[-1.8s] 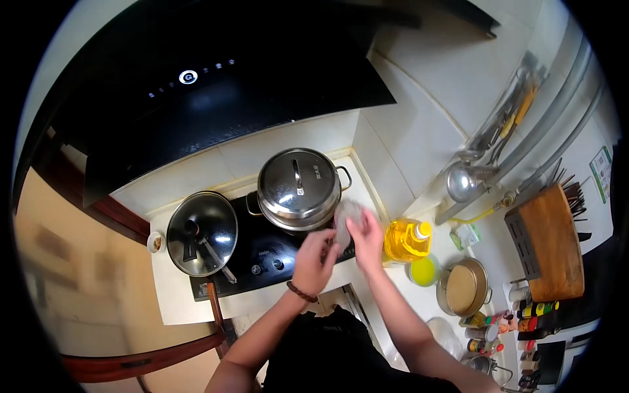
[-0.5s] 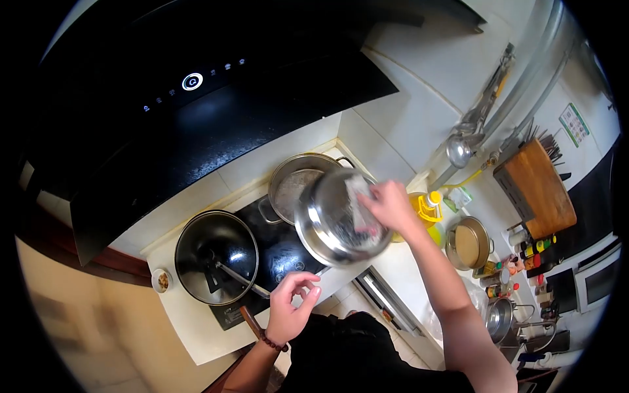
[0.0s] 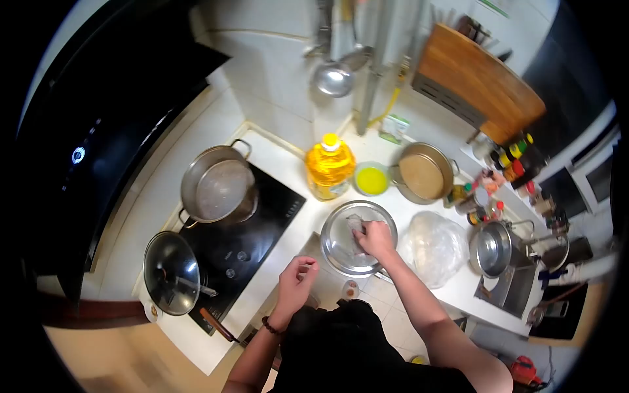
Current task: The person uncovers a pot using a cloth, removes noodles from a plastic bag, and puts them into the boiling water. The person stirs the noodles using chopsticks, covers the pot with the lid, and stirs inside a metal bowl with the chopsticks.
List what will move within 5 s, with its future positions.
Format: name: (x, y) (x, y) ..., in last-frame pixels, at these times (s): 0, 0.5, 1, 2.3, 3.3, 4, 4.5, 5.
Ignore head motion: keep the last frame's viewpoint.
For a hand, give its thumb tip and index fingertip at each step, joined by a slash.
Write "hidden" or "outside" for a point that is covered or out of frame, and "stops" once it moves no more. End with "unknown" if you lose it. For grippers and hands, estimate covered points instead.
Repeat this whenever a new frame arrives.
grey cloth: (356, 232) (372, 229) (374, 223) (378, 229) stops
steel pot lid: (359, 239) (372, 232) (367, 230) stops
clear plastic bag: (434, 249) (434, 249) (434, 249) (439, 251) (439, 253) (444, 251) stops
bundle of white noodles: hidden hidden (427, 252) (427, 252) (429, 255) (436, 257) stops
left hand: (317, 267)/(315, 262) (371, 254)/(368, 250) (378, 240)/(373, 228) (421, 274)/(415, 267) (427, 264)/(420, 269) (439, 254)/(435, 258) (439, 258)/(436, 260) (438, 260)/(438, 262)
right hand: (356, 232)/(363, 231) (376, 227)/(382, 228) (397, 233)/(402, 227) (451, 271)/(449, 265) (440, 267)/(443, 264) (439, 258)/(436, 265) (445, 267)/(445, 260) (453, 257)/(453, 254)

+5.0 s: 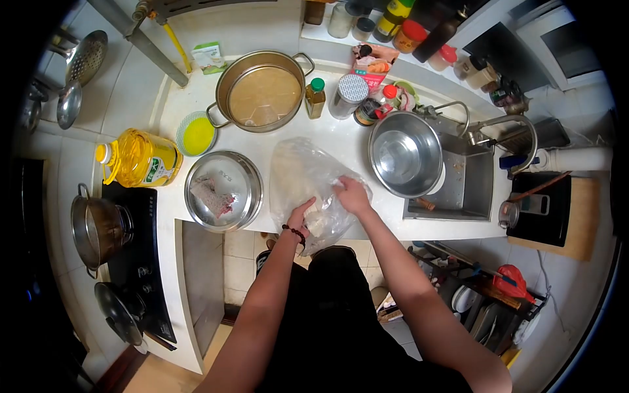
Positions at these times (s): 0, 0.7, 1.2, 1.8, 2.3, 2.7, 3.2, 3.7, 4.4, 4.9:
clear plastic bag: (316, 192) (316, 191) (315, 190) (317, 189) (316, 187) (322, 187) (317, 192) (303, 196) (303, 196) hidden
bundle of white noodles: (309, 202) (311, 202) (313, 202) (314, 205) (313, 224) (314, 242) (277, 259) (192, 269) (81, 312) (63, 286)
left hand: (313, 198)/(319, 198) (315, 199)/(322, 199) (313, 198)/(321, 197) (314, 195)/(321, 194) (320, 218)/(322, 221) (317, 269)/(318, 270) (282, 299)/(284, 288) (234, 315)/(228, 287) (105, 331)/(98, 316) (78, 296)/(77, 290)
right hand: (334, 188)/(338, 182) (330, 215)/(343, 189) (342, 211)/(344, 195) (348, 215)/(357, 201) (341, 193)/(348, 190) (346, 198)/(360, 172) (345, 201)/(352, 180) (211, 303)/(206, 284) (92, 323)/(95, 314) (68, 286)/(70, 280)

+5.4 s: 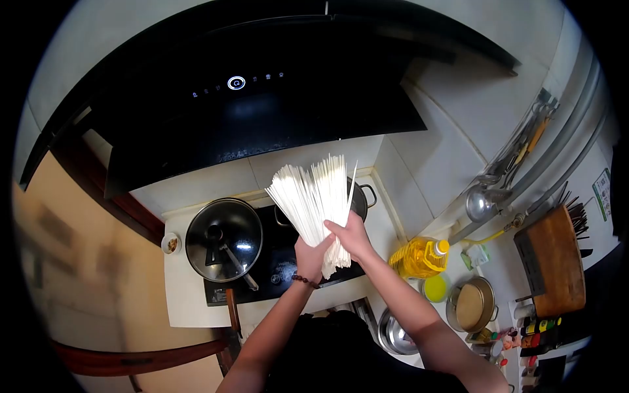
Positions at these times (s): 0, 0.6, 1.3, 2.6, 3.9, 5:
bundle of white noodles: (318, 208) (297, 210) (282, 216) (280, 217) (283, 213) (311, 208)
left hand: (332, 237)/(323, 224) (317, 227)/(312, 221) (301, 233)/(297, 229) (298, 234)/(294, 229) (303, 233)/(298, 227) (314, 228)/(317, 221)
right hand: (327, 223)/(329, 209) (353, 212)/(351, 208) (341, 207)/(345, 203) (342, 186)/(343, 183) (343, 190)/(343, 185) (322, 208)/(320, 203)

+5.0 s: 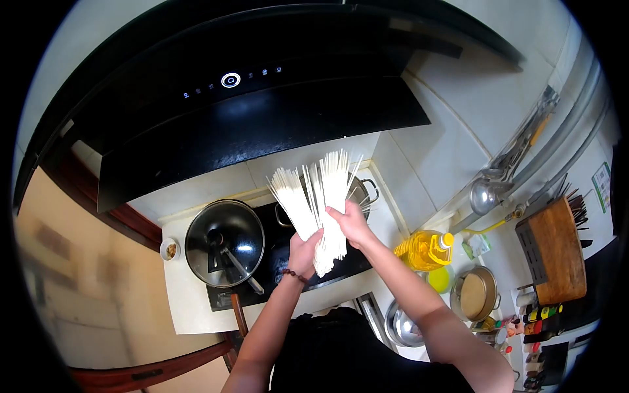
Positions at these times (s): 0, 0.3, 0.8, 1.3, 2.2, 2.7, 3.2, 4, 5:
bundle of white noodles: (314, 208) (317, 207) (318, 202) (298, 208) (294, 209) (292, 209) (289, 209) (323, 206) (319, 210)
left hand: (320, 230)/(322, 222) (326, 227)/(328, 221) (330, 218)/(329, 211) (317, 222)/(313, 217) (311, 223)/(309, 218) unknown
right hand: (327, 208)/(324, 203) (332, 205)/(330, 200) (326, 201)/(326, 194) (356, 197)/(349, 195) (327, 174)/(325, 169) (345, 184)/(343, 177) (337, 184)/(331, 178) (320, 209)/(318, 209) (352, 196)/(348, 191)

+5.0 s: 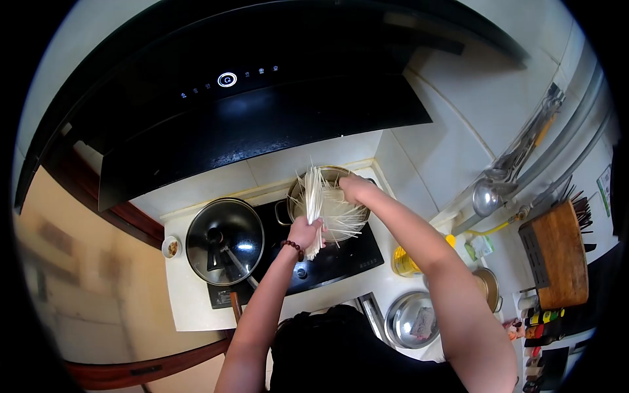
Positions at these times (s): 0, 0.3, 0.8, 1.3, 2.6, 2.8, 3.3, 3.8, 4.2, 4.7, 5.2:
clear plastic bag: hidden hidden hidden hidden hidden hidden (465, 354) (461, 374) (457, 373) (464, 376) (464, 373)
bundle of white noodles: (318, 209) (326, 206) (330, 212) (329, 207) stops
left hand: (321, 219)/(321, 222) (318, 207)/(312, 214) (302, 210)/(299, 206) (306, 187)/(308, 182) (292, 193)/(301, 189) (297, 193)/(301, 190) (383, 299)/(383, 297) (426, 381)/(426, 367) (422, 363)/(423, 353) (432, 364)/(434, 356) (434, 371)/(436, 362)
right hand: (352, 195)/(348, 191) (357, 197)/(352, 194) (357, 186)/(353, 185) (351, 171)/(348, 166) (336, 169)/(325, 167) (346, 176)/(331, 172) (404, 327)/(405, 320) (441, 392)/(443, 388) (432, 374)/(433, 372) (453, 377)/(455, 374) (435, 374)/(436, 372)

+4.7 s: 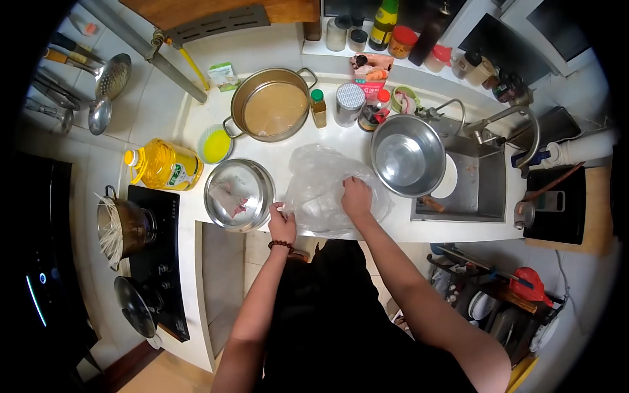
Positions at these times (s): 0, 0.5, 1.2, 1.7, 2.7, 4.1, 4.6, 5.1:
clear plastic bag: (330, 191) (329, 187) (329, 187) (328, 187) (323, 190) (251, 253) stops
single white noodle strand: hidden hidden hidden hidden (337, 201) (136, 249) (155, 289) (155, 289)
left hand: (291, 213)/(282, 205) (301, 216)/(290, 208) (303, 214)/(293, 207) (302, 212)/(291, 205) (301, 213)/(291, 205) (141, 278)/(140, 273) (159, 285)/(160, 286) (169, 298)/(162, 299)
right hand: (350, 190)/(347, 184) (324, 209)/(325, 205) (319, 215)/(324, 210) (321, 206)/(324, 203) (320, 200)/(322, 199) (96, 244)/(96, 242) (105, 246)/(107, 243) (188, 284)/(191, 283)

